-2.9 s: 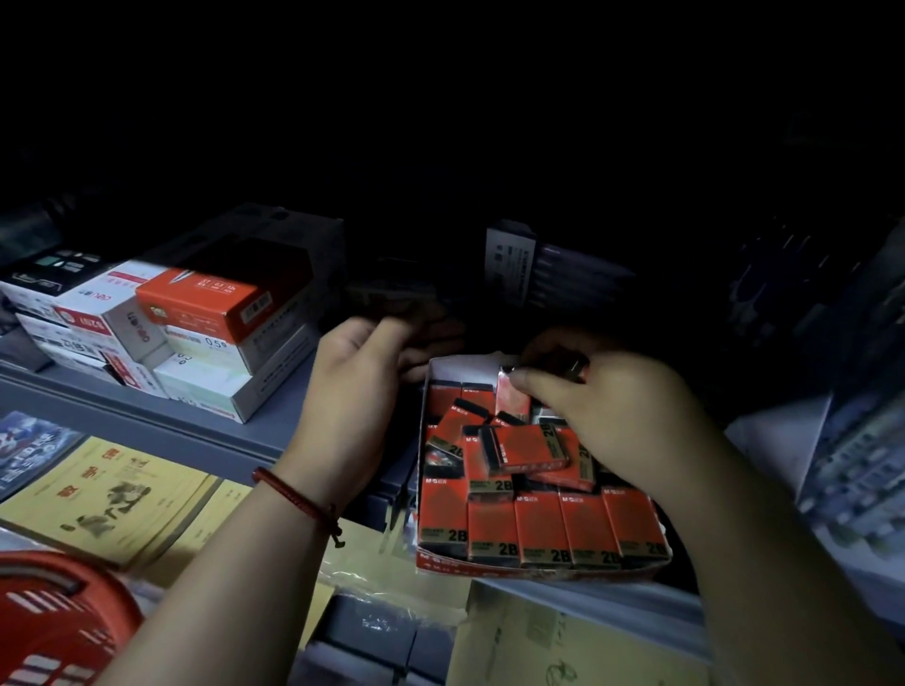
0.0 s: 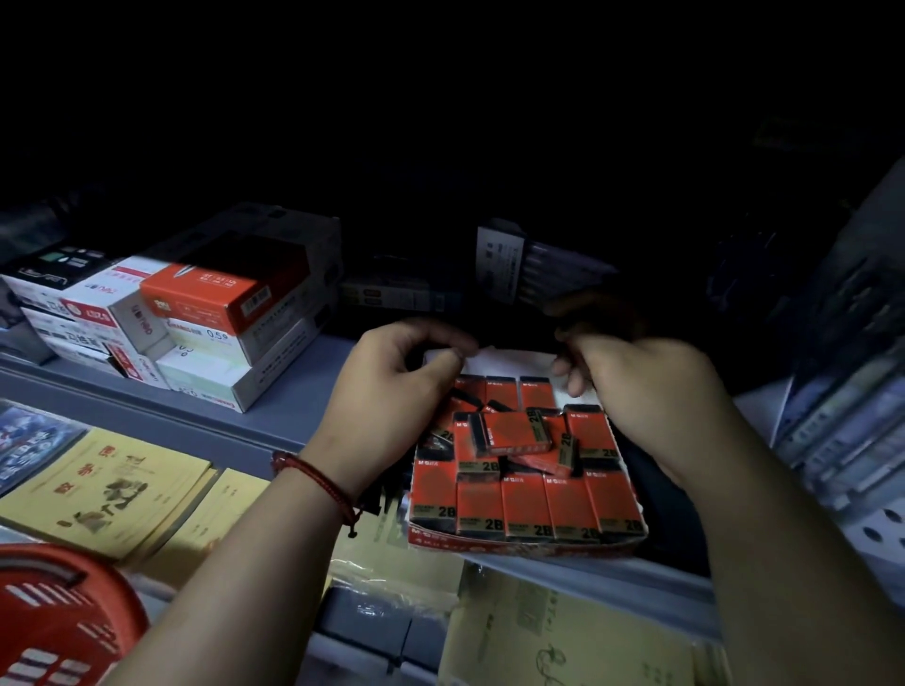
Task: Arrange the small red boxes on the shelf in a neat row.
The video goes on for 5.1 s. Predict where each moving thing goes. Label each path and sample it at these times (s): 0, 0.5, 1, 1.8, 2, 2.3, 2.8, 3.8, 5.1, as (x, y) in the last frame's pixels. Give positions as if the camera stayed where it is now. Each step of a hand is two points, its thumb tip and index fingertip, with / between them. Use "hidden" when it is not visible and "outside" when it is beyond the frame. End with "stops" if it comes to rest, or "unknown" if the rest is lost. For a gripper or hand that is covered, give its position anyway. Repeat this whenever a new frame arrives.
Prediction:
small red 2B eraser box: (515, 431) (515, 431) (515, 431) (515, 431) (509, 432) (507, 422) (560, 357) (563, 390) hidden
small red 2B eraser box: (475, 446) (475, 446) (475, 446) (475, 446) (475, 446) (475, 446) (475, 446) (475, 446) (467, 398)
left hand: (447, 348)/(476, 349) (448, 349)/(476, 348) (449, 346)/(477, 347) (442, 345)/(466, 343) (448, 351)/(467, 351) (457, 344)/(477, 345) (462, 371)/(479, 366) (458, 375)/(475, 373) (450, 405)/(441, 366)

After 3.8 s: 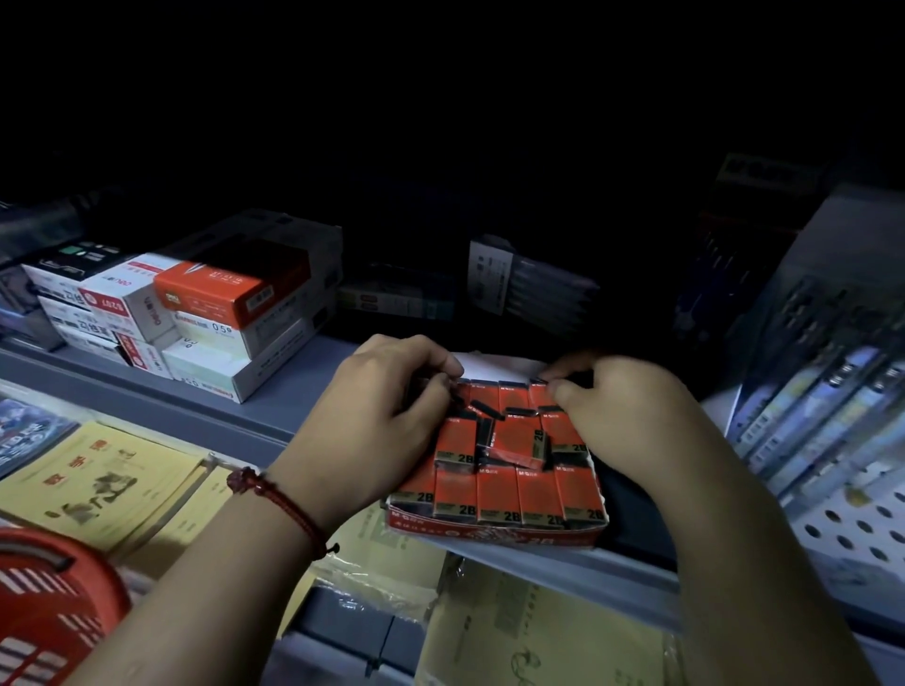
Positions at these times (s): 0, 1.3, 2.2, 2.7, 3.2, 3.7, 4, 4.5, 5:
small red 2B eraser box: (457, 440) (450, 394) (511, 390) (512, 394) (513, 394) (522, 394) hidden hidden hidden
small red 2B eraser box: (516, 443) (516, 443) (516, 443) (516, 443) (516, 443) (516, 443) (516, 443) (499, 410) (483, 370)
left hand: (444, 374)/(460, 374) (434, 398)/(427, 364) (492, 371)/(500, 360) (498, 369)/(509, 370) (493, 371)/(518, 382) (481, 379)/(510, 379) (441, 355)/(472, 349) (420, 367)/(453, 370) (480, 392)/(482, 362)
right hand: (556, 375)/(543, 382) (476, 374)/(471, 384) (517, 377)/(522, 392) (539, 369)/(557, 406) (557, 367)/(565, 406) (552, 363)/(560, 406) (508, 388)/(490, 396) (489, 423)/(490, 410) (485, 353)/(509, 361)

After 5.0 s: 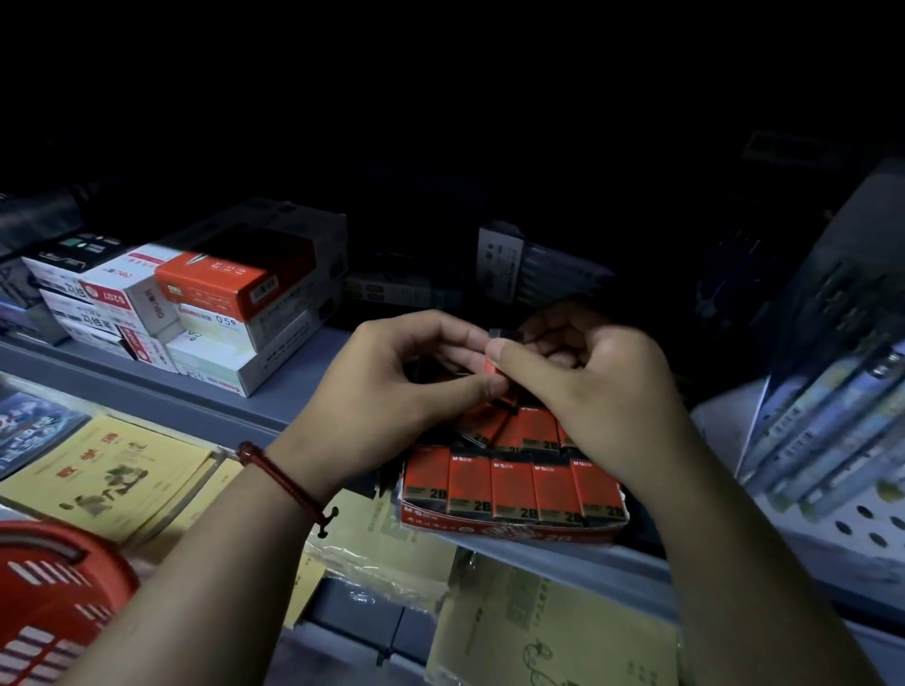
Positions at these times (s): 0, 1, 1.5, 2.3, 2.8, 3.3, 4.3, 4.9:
small red 2B eraser box: (496, 362) (499, 380) (497, 382) hidden hidden hidden hidden hidden
small red 2B eraser box: (482, 423) (482, 423) (482, 423) (474, 420) (478, 363) (465, 365) hidden hidden
left hand: (493, 385)/(494, 353) (469, 362)/(497, 355) (439, 359)/(482, 358) (406, 361)/(464, 356) (458, 363)/(470, 337) (462, 356)/(475, 327) (427, 327)/(438, 353) (442, 411)/(440, 382)
right hand: (498, 344)/(523, 352) (509, 361)/(499, 358) (511, 355)/(497, 368) (476, 404)/(468, 393) (490, 340)/(492, 331) (495, 347)/(474, 323) (470, 375)/(457, 387) (470, 373)/(461, 370)

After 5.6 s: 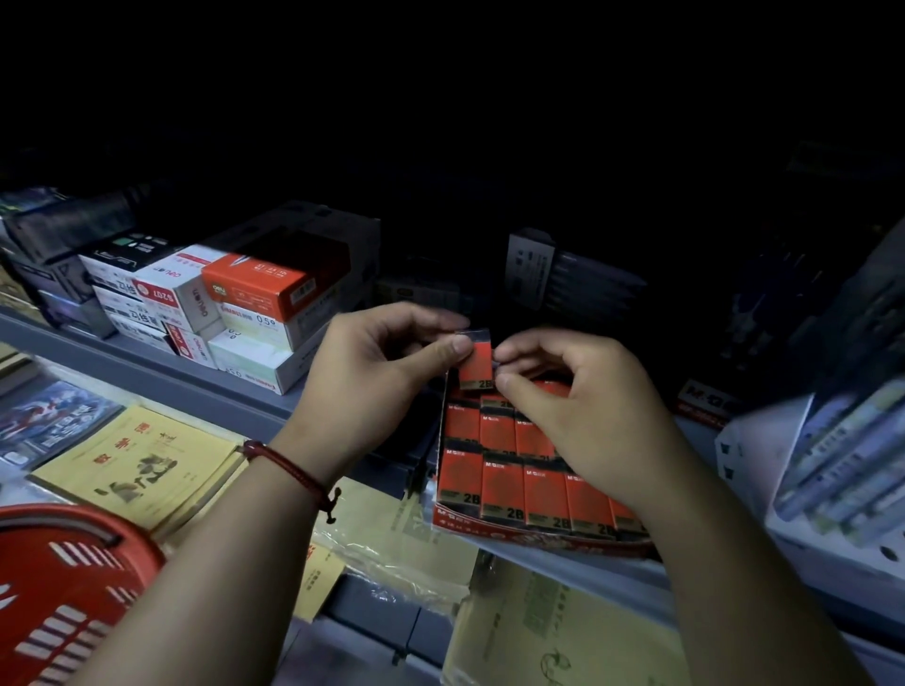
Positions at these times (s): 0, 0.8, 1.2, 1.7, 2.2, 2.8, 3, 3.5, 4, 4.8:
red cardboard display tray of erasers: (542, 464) (542, 464) (542, 464) (542, 464) (540, 464) (541, 455) (532, 450) (541, 440) (538, 438) (543, 446)
small red 2B eraser box: hidden hidden hidden hidden (494, 385) (516, 387) stops
small red 2B eraser box: (475, 362) (469, 377) (472, 381) (464, 382) (463, 383) (488, 386) stops
left hand: (458, 345)/(459, 326) (462, 353)/(468, 351) (469, 357)/(470, 353) (469, 380)/(471, 361) (483, 395)/(471, 378) (522, 579)/(497, 422) (505, 558)/(494, 440) (541, 530)/(522, 412) (601, 532)/(580, 420) (504, 538)/(492, 406)
right hand: (503, 373)/(492, 359) (494, 383)/(475, 364) (492, 381)/(479, 363) (490, 382)/(476, 363) (511, 363)/(487, 351) (628, 390)/(609, 380) (609, 424)/(593, 400) (632, 418)/(597, 391) (632, 422)/(598, 401) (548, 551)/(583, 373)

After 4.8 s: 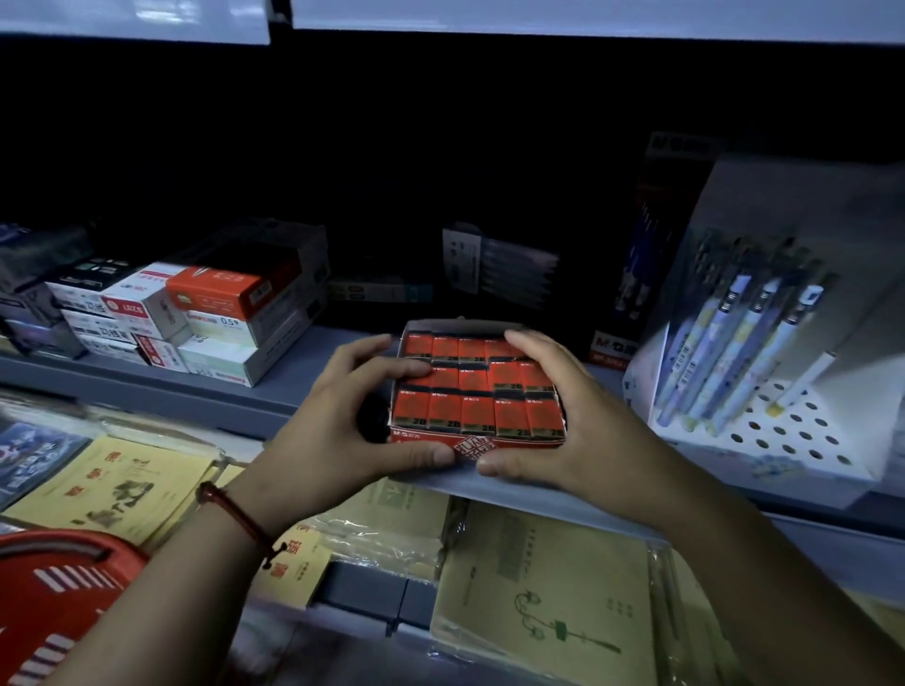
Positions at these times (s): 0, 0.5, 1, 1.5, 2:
red cardboard display tray of erasers: (475, 393) (466, 378) stops
left hand: (445, 462)/(433, 369) (432, 439)/(435, 373) (446, 426)/(438, 369) (441, 416)/(435, 360) (435, 420)/(436, 364)
right hand: (481, 468)/(502, 331) (466, 434)/(491, 324) (467, 435)/(489, 330) (461, 431)/(487, 329) (455, 434)/(488, 331)

